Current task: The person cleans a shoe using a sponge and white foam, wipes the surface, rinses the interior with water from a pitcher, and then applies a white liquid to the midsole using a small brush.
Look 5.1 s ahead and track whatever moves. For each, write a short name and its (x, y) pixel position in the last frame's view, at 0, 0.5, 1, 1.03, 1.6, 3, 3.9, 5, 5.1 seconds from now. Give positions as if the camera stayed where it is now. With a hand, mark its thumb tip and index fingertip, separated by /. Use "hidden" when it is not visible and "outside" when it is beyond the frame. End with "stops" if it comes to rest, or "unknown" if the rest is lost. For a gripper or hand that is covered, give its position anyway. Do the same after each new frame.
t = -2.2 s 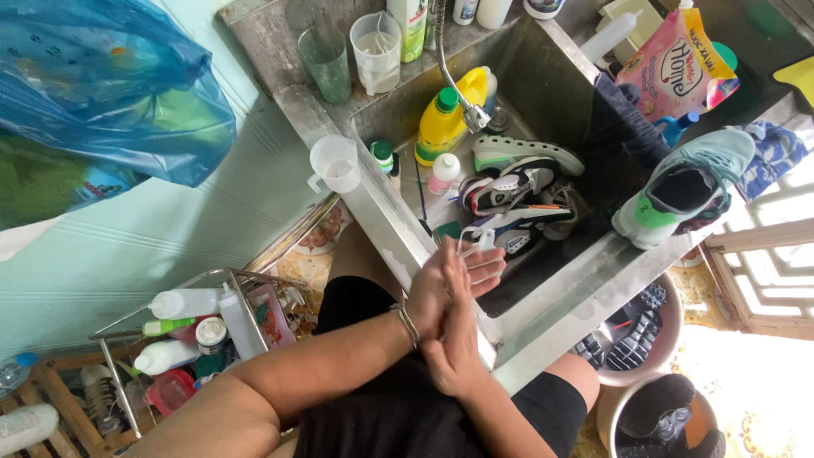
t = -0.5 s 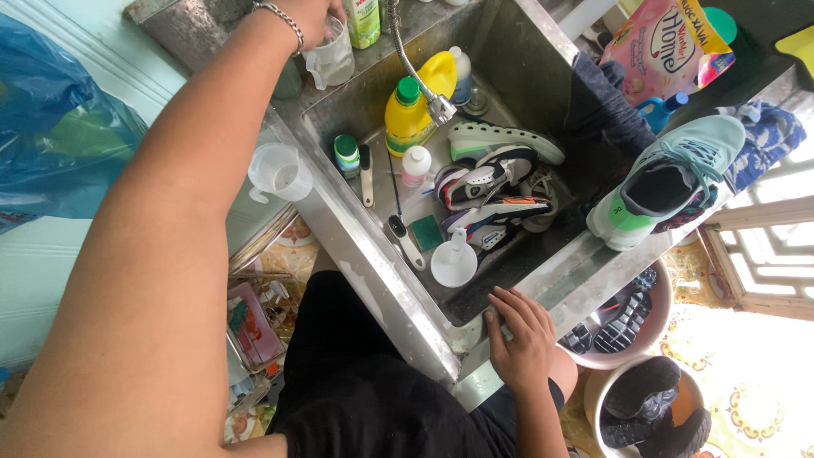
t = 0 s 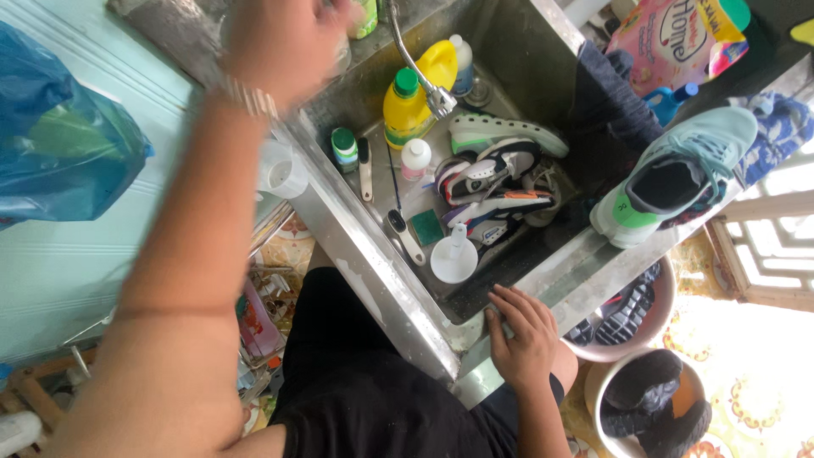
white and navy sneaker with orange sole: (490, 170) (490, 170) (484, 170) (484, 171) (407, 270) (344, 219) (299, 218) (361, 336) (360, 342)
right hand: (492, 309)/(492, 296) (490, 309)/(489, 298) (495, 308)/(493, 298) (495, 309)/(493, 298) (474, 287)/(472, 271) (454, 188)/(455, 161) (444, 161)/(449, 158) (456, 257)/(453, 254) (468, 258)/(465, 254)

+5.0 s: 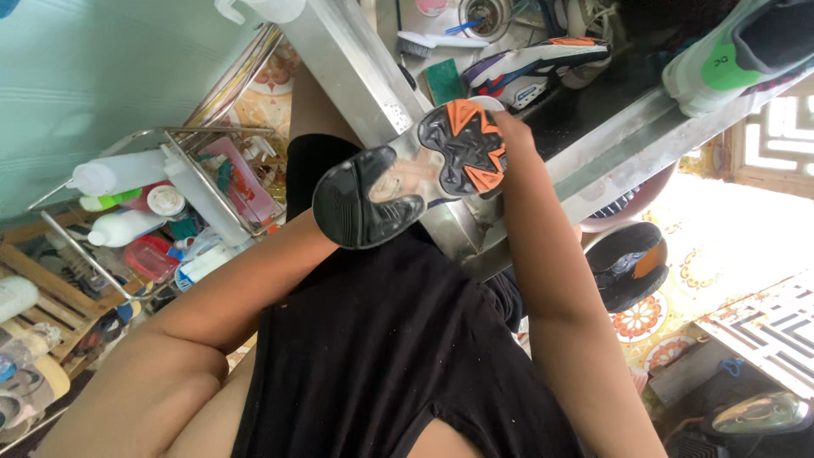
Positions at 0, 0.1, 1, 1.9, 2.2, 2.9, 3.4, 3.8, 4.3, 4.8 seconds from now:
white and navy sneaker with orange sole: (410, 176) (415, 179) outside outside outside hidden hidden hidden hidden hidden
white and navy sneaker with orange sole: (534, 71) (534, 71) (534, 71) (556, 3) (495, 93) (480, 220) (475, 226) (466, 236) (466, 240) (445, 194)
white long-handled scrub brush: hidden hidden (531, 143) (583, 128) (596, 143) (563, 177) (559, 198) (558, 206) (558, 197) (535, 234)
left hand: (414, 208)/(426, 184) (413, 208)/(428, 183) outside (541, 23)/outside (487, 77)/(491, 72) (455, 254)/(434, 230) (457, 259)/(456, 228) (470, 242)/(471, 232) (477, 237)/(487, 246) (488, 265)/(492, 247)
right hand: (479, 123)/(475, 121) (496, 121)/(492, 118) (537, 191)/(547, 174) (566, 180)/(593, 150) (575, 185)/(616, 161) (538, 207)/(569, 182) (524, 225)/(565, 202) (519, 235)/(566, 212) (544, 228)/(568, 208) (534, 263)/(583, 235)

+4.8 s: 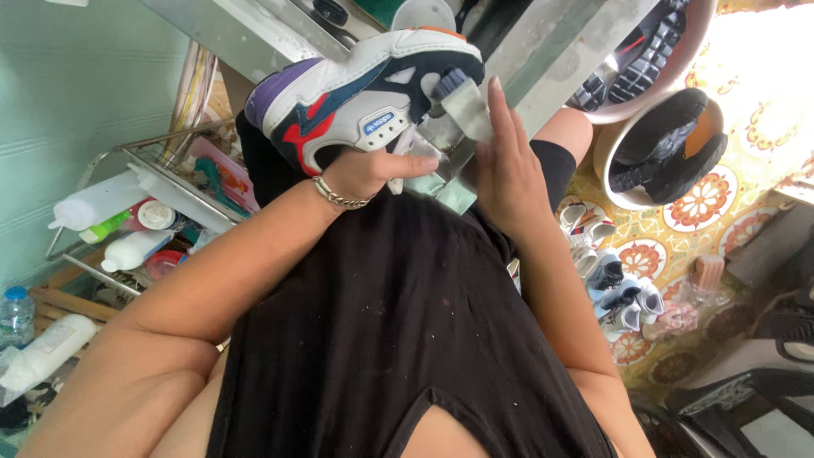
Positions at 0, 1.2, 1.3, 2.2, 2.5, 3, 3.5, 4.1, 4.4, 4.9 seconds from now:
white and navy sneaker with orange sole: (362, 99) (377, 101) (377, 103) (381, 99) (383, 98) (379, 98) (396, 82) (411, 109) stops
white long-handled scrub brush: (466, 108) (461, 119) (487, 101) (440, 128) (457, 114) (449, 120) (438, 116) (474, 101) (498, 93) (493, 100)
left hand: (433, 164)/(436, 144) (439, 183)/(447, 133) (439, 185)/(450, 130) (437, 182)/(454, 130) (437, 185)/(450, 130) (435, 183)/(448, 136) (409, 136)/(428, 104) (377, 108)/(419, 102) (367, 101)/(425, 87) (365, 87)/(443, 90)
right hand: (482, 145)/(512, 86) (471, 142)/(475, 100) (472, 138)/(481, 93) (461, 151)/(468, 107) (466, 146)/(475, 102) (463, 146)/(470, 102) (461, 142)/(476, 91) (462, 145)/(475, 91) (480, 141)/(485, 89) (479, 146)/(485, 98)

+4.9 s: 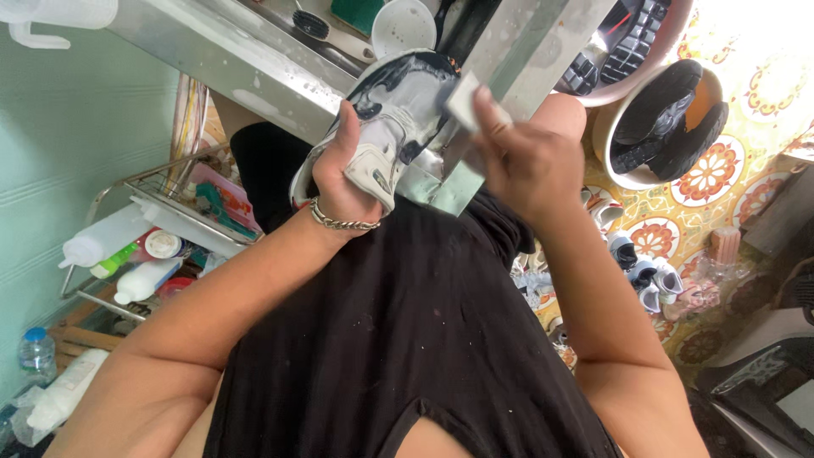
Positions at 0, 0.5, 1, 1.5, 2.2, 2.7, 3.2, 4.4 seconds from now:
white and navy sneaker with orange sole: (385, 125) (387, 118) (392, 119) (395, 121) (392, 117) (317, 85) (262, 75) (374, 71)
white long-handled scrub brush: (468, 102) (463, 111) (469, 113) (467, 130) (432, 138) outside hidden (430, 90)
left hand: (336, 103)/(417, 97) (336, 99)/(422, 93) (332, 97)/(425, 101) (332, 97)/(417, 92) (309, 92)/(420, 88) (189, 74)/(322, 38) (258, 129)/(263, 79) (345, 61)/(401, 56)
right hand: (460, 148)/(459, 101) (452, 156)/(454, 107) (458, 154)/(463, 107) (465, 162)/(463, 124) (459, 157)/(454, 115) (505, 48)/outside (400, 43)/(397, 34) (438, 137)/(435, 95)

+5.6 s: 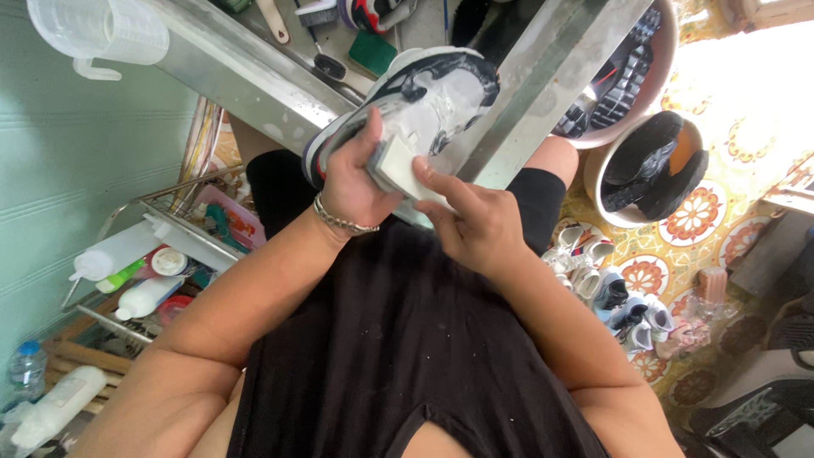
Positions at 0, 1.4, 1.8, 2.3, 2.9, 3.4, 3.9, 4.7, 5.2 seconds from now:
white long-handled scrub brush: (402, 168) (433, 137) (433, 123) (448, 125) (420, 144) (454, 115) (451, 117) (462, 119) (446, 134)
left hand: (371, 111)/(427, 113) (375, 115)/(433, 116) (366, 110)/(426, 106) (363, 113)/(422, 110) (355, 102)/(422, 105) (391, 151)/(424, 118) (415, 193)/(419, 116) (388, 181)/(412, 111) (372, 174)/(407, 114)
right hand: (438, 190)/(437, 155) (452, 172)/(454, 137) (454, 170)/(453, 138) (456, 169)/(450, 135) (441, 177)/(440, 143) (458, 157)/(461, 128) (455, 159)/(455, 128) (464, 168)/(465, 135) (464, 178)/(460, 145)

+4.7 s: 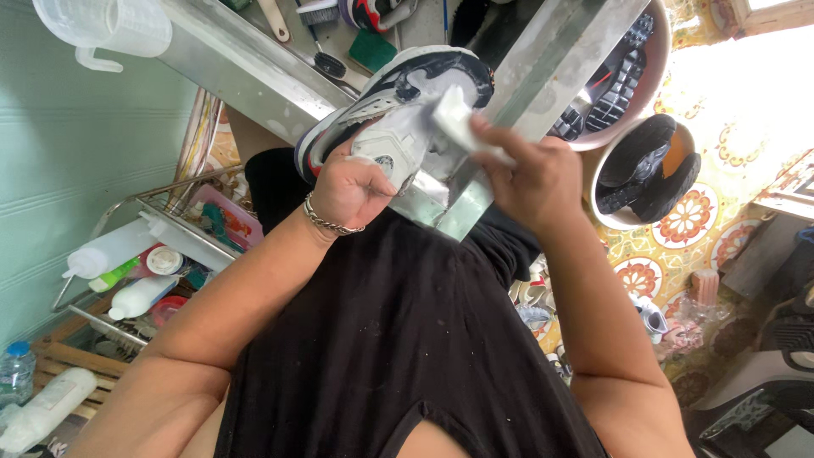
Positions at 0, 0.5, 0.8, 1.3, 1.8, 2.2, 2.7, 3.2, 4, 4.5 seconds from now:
white and navy sneaker with orange sole: (397, 112) (394, 112) (394, 114) (397, 112) (393, 109) (390, 111) (387, 106) (320, 81) (322, 124) (421, 116)
white long-handled scrub brush: (459, 120) (443, 134) (454, 128) (440, 139) (418, 132) (437, 114) (452, 101) (440, 33) (442, 39) (416, 159)
left hand: (385, 181)/(409, 111) (368, 173)/(404, 113) (361, 168)/(405, 113) (362, 167)/(401, 116) (366, 179)/(405, 123) (363, 175)/(398, 113) (356, 167)/(392, 108) (365, 136)/(356, 121) (313, 158)/(320, 123) (419, 183)/(406, 134)
right hand: (460, 169)/(462, 135) (460, 178)/(457, 146) (460, 171)/(457, 137) (464, 174)/(457, 142) (445, 164)/(441, 138) (458, 155)/(457, 126) (466, 146)/(463, 119) (460, 80)/(466, 56) (457, 90)/(457, 44) (443, 177)/(437, 134)

